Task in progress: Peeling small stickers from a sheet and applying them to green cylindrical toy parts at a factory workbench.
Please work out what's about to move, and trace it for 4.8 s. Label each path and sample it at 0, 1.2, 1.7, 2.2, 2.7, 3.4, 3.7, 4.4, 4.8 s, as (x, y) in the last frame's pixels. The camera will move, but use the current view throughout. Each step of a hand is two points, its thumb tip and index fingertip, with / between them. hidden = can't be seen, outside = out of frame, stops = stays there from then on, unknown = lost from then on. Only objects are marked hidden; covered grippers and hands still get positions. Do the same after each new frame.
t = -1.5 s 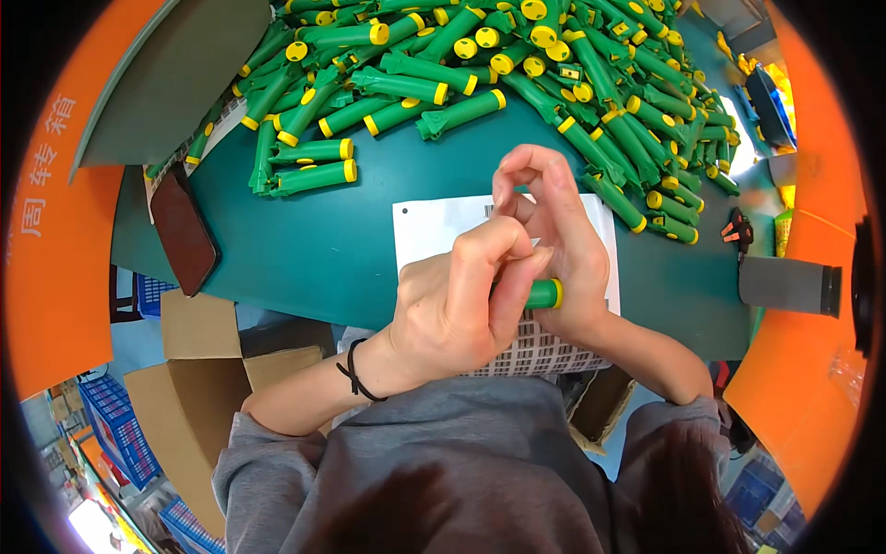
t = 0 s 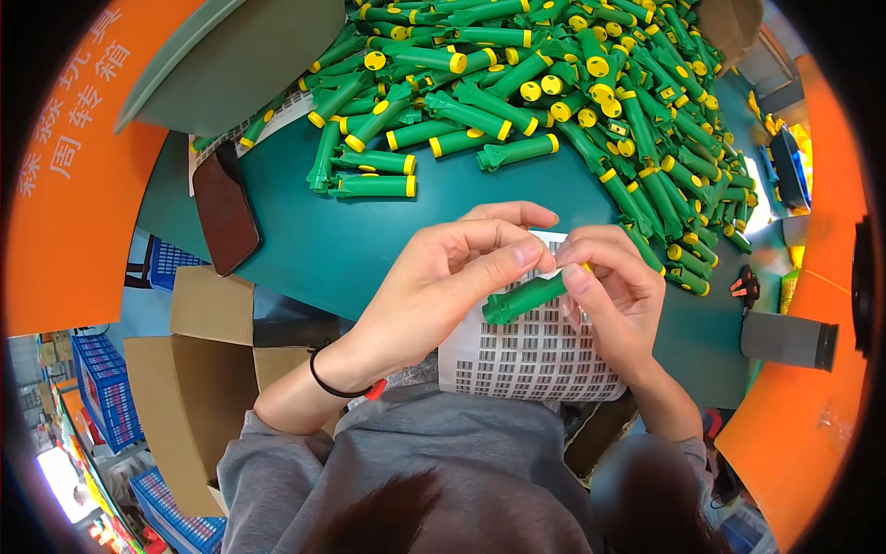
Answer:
green toy cylinder with yellow cap: (533, 294) (513, 271) (513, 276) (512, 274) (513, 273) (527, 257) hidden hidden hidden
white barcode sticker sheet: (533, 339) (533, 339) (533, 339) (533, 339) (533, 339) (533, 339) (530, 321) (542, 333) (519, 328)
small barcode sticker: (550, 273) (550, 281) (550, 278) (549, 275) (550, 274) (534, 258) hidden hidden hidden
left hand: (532, 250)/(549, 269) (529, 279)/(524, 268) (527, 279)/(523, 267) (523, 276)/(521, 265) (526, 276)/(524, 265) (528, 261)/(511, 272) outside (504, 298)/(519, 265) (483, 288)/(493, 271)
right hand: (565, 283)/(557, 257) (550, 301)/(552, 248) (545, 304)/(548, 251) (546, 303)/(547, 249) (547, 301)/(550, 249) (550, 284)/(554, 225) (545, 305)/(560, 223) (546, 271)/(539, 271) (533, 263)/(540, 249)

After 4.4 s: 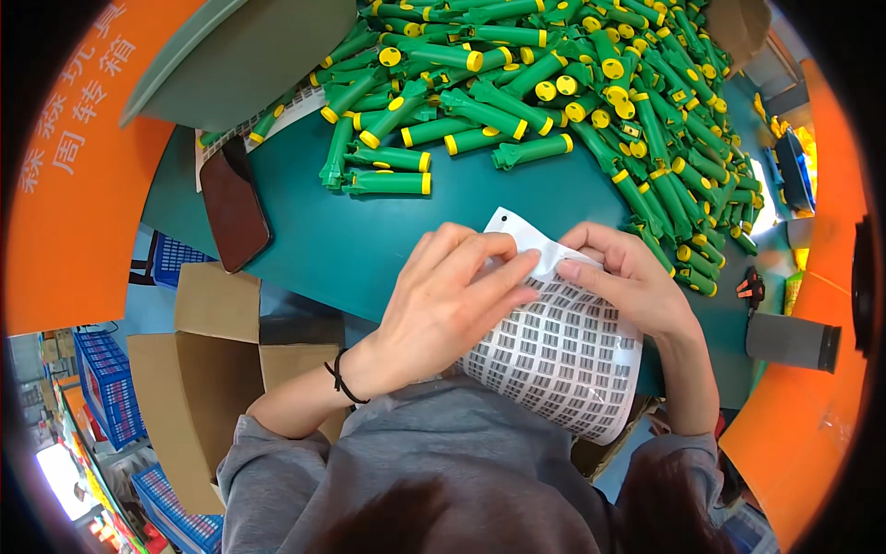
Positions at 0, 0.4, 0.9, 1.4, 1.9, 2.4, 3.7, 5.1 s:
green toy cylinder with yellow cap: (533, 151) (533, 151) (528, 160) (521, 260) (519, 265) (514, 276) hidden hidden
green toy cylinder with yellow cap: (485, 115) (485, 115) (485, 115) (485, 115) (485, 115) (485, 115) (485, 115) (512, 195)
white barcode sticker sheet: (556, 332) (534, 327) (544, 316) (544, 316) (544, 316) (544, 316) (551, 325) (547, 324)
small barcode sticker: hidden hidden (508, 228) (562, 269) (555, 270) (541, 279) hidden hidden
left hand: (517, 297)/(533, 264) (496, 287)/(507, 270) (489, 237)/(481, 227) (535, 274)/(529, 260) (527, 271)/(523, 261) (532, 284)/(526, 264) (511, 300)/(532, 263) (486, 240)/(474, 223)
right hand: (560, 270)/(551, 270) (546, 263)/(553, 249) (565, 186)/(566, 151) (567, 289)/(566, 237) unknown

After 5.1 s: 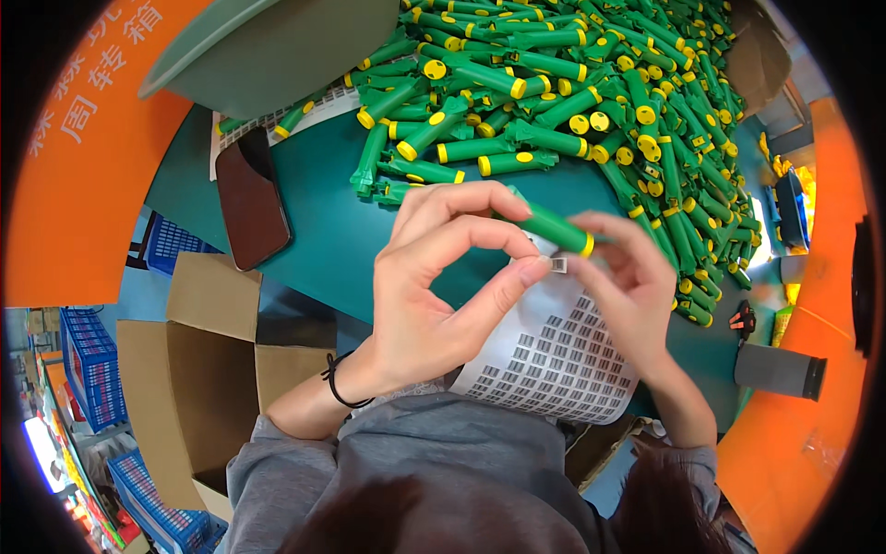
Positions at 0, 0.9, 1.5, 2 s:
green toy cylinder with yellow cap: (548, 226) (541, 284) stops
small barcode sticker: (558, 263) (568, 291) stops
left hand: (523, 267)/(516, 250) (545, 287)/(541, 278) (546, 287)/(541, 279) (546, 288)/(541, 269)
right hand: (571, 263)/(576, 220) (561, 311)/(571, 265) stops

